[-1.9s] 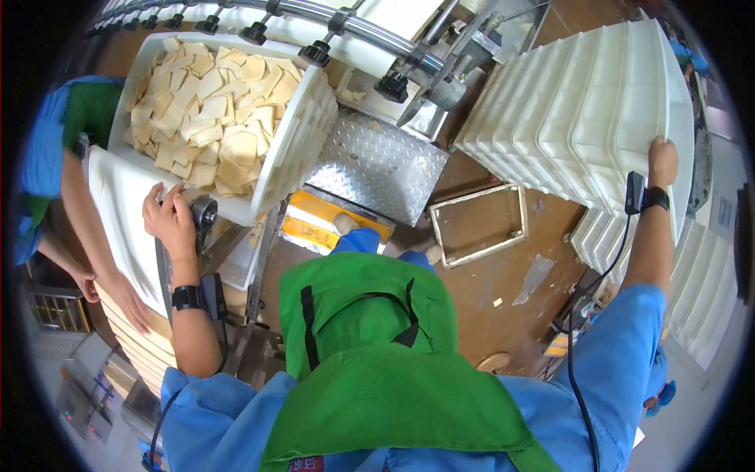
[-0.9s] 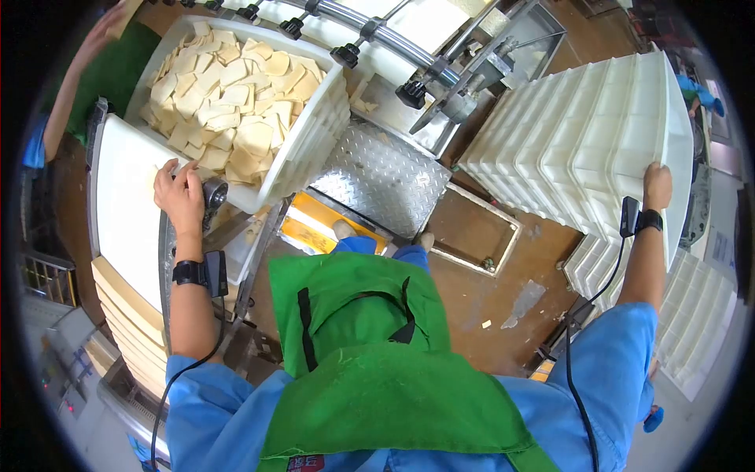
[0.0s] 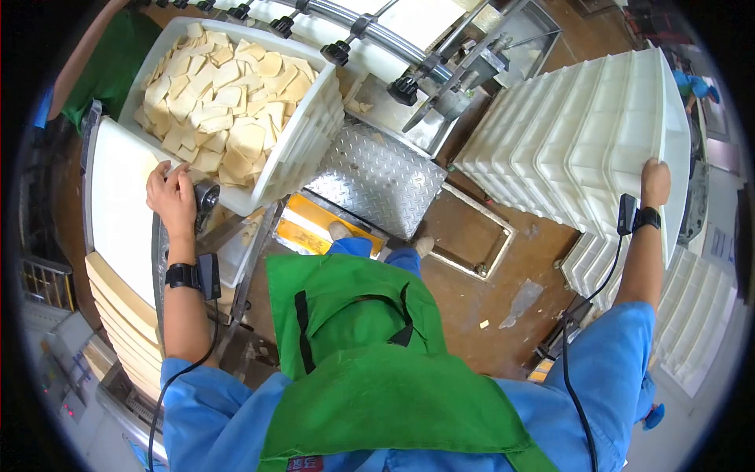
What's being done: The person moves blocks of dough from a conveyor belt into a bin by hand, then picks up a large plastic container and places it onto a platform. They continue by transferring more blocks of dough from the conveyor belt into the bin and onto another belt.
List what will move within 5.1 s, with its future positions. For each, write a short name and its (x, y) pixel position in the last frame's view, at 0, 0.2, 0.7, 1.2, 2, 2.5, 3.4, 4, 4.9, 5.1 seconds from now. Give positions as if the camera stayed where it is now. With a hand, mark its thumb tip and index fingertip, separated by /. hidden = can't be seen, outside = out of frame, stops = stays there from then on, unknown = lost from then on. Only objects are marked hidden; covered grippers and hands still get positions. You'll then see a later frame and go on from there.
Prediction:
long beige dough block: hidden hidden hidden hidden hidden hidden (110, 297) (110, 297) (108, 298) (100, 254)
left hand: (181, 173)/(184, 165) (180, 174)/(183, 165) (179, 175)/(182, 165) (180, 176)/(183, 167) (180, 178)/(182, 169) (180, 178)/(183, 168) (174, 183)/(175, 181) (140, 311)/(134, 332) (143, 313)/(132, 327) (135, 297)/(119, 301)
right hand: (654, 159)/(656, 166) (654, 158)/(656, 166) (655, 160)/(656, 167) (656, 161)/(657, 169) (656, 162)/(657, 170) (656, 161)/(657, 169) (631, 70)/(648, 80) (121, 154)/(123, 146) (90, 276)/(79, 253) (86, 223)/(80, 184)

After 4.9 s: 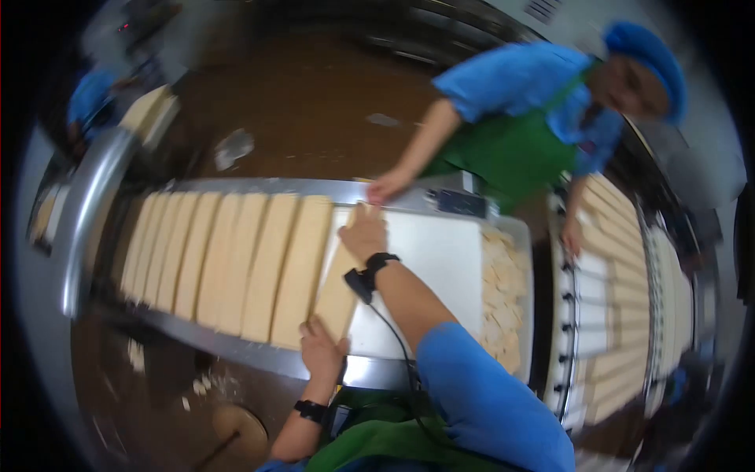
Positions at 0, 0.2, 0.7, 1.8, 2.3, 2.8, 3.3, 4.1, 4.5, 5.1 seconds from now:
long beige dough block: (340, 277) (409, 289) (558, 333) (597, 342) (613, 342) stops
long beige dough block: hidden hidden hidden (307, 271) (307, 271) (307, 271) (302, 274) (557, 316) (599, 318) (607, 318)
left hand: (345, 341)/(313, 317) (380, 347)/(358, 314) (519, 352)/(529, 322) (581, 346)/(592, 330) (410, 330)/(391, 318) (314, 333)/(271, 319) (318, 335)/(280, 316) (521, 341)/(529, 310) (593, 322)/(603, 303) (589, 320)/(598, 307)
right hand: (347, 230)/(366, 205) (423, 249)/(454, 231) (585, 320)/(600, 329) (613, 329)/(621, 334) (567, 307)/(581, 290) (381, 280)/(390, 250) (303, 225)/(321, 207) (586, 303)/(599, 310) (617, 311)/(612, 318) (622, 314)/(627, 317)

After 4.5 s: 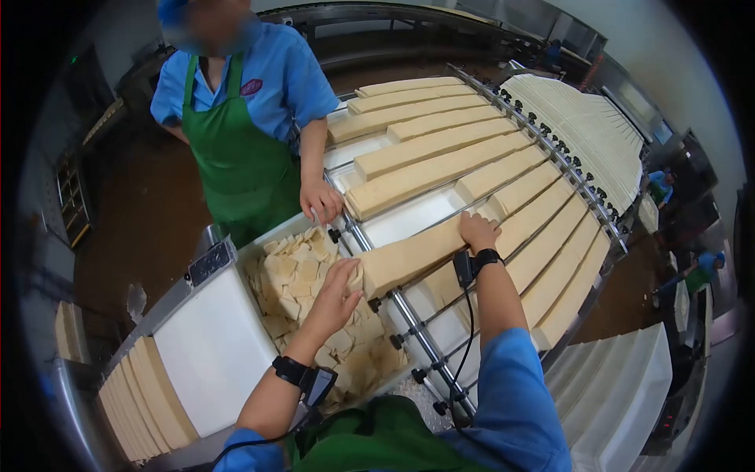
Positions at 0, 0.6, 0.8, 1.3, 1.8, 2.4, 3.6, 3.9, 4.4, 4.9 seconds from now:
long beige dough block: (415, 256) (442, 239) (431, 244) (455, 234) (455, 234) (455, 234) (455, 234) (455, 234) hidden hidden
long beige dough block: (165, 392) (165, 392) (165, 392) (165, 392) (171, 385) (208, 371) (410, 216) (418, 212) (396, 230) (396, 230)
long beige dough block: (149, 398) (149, 398) (149, 398) (149, 398) (149, 398) (149, 398) (149, 398) (149, 398) (149, 398) (170, 385)
left hand: (359, 291)/(356, 260) (393, 273)/(395, 249) (371, 284)/(369, 259) (200, 405)/(180, 406) (193, 427)/(172, 427) (218, 422)/(196, 403) (361, 248)/(360, 224) (328, 268)/(325, 244) (216, 392)/(200, 388) (197, 432)/(176, 437)
right hand: (464, 214)/(473, 222) (478, 210)/(495, 205) (464, 216)/(489, 210) (277, 309)/(273, 285) (149, 362)/(145, 338) (198, 321)/(211, 288) (440, 201)/(461, 194) (422, 219)/(444, 205) (317, 301)/(316, 286) (214, 347)/(217, 342)

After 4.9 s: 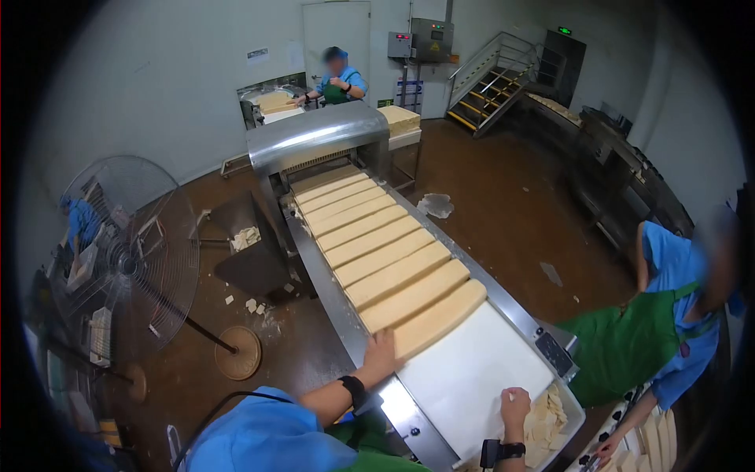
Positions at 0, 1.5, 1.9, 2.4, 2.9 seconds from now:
long beige dough block: (439, 320) (479, 388) (565, 449) outside outside
left hand: (402, 360)/(388, 329) (436, 396)/(443, 365) (502, 427)/(523, 385) outside outside
right hand: (505, 392)/(508, 393) (518, 373)/(541, 386) (590, 470)/(635, 470) unknown

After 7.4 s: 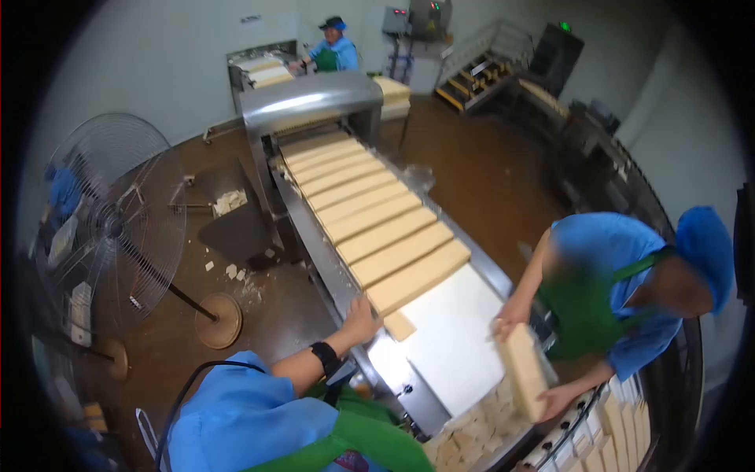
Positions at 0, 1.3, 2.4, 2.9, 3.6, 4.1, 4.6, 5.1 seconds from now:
long beige dough block: (419, 276) (422, 217) outside outside outside outside stops
left hand: (381, 320)/(364, 294) (397, 317)/(397, 286) outside outside outside (436, 353)/(439, 352) (385, 304)/(385, 306) (410, 376)/(417, 372)
right hand: (520, 465)/(534, 467) (474, 283)/(500, 284) outside outside outside (536, 463)/(520, 470) (514, 453)/(524, 456) (514, 451)/(524, 451)

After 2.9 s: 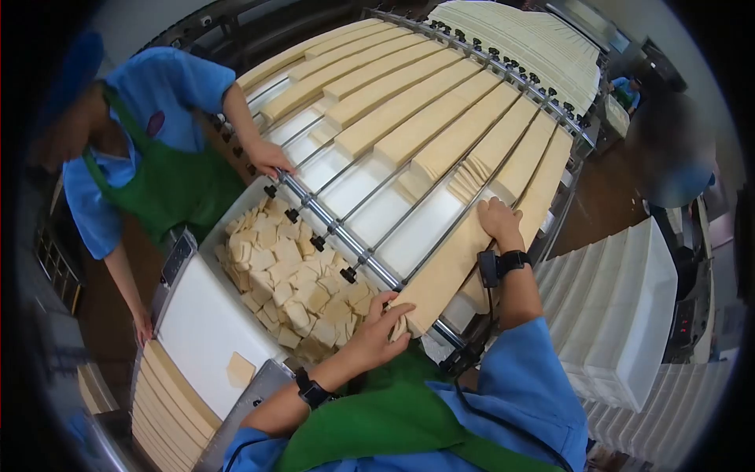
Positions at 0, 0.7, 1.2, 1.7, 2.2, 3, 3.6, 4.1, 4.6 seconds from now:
long beige dough block: (446, 269) (434, 265) (202, 396) (202, 396) (202, 396) (202, 396) hidden hidden hidden
long beige dough block: hidden (171, 402) (171, 402) (171, 402) (171, 402) (171, 402) (172, 397) (182, 391) (194, 360)
left hand: (408, 335)/(412, 305) (318, 305)/(312, 275) (216, 388)/(215, 384) (210, 422)/(213, 419) (251, 398)/(245, 391) (255, 401)/(246, 388) (213, 429)/(199, 437) (211, 423)/(199, 430) (216, 413)/(198, 403)
right hand: (483, 202)/(492, 206) (467, 210)/(490, 195) (309, 233)/(326, 245) (312, 252)/(315, 236) (305, 257)/(306, 240) (304, 260)/(305, 245) (229, 302)/(227, 293) (152, 368)/(143, 348) (173, 322)/(176, 287)

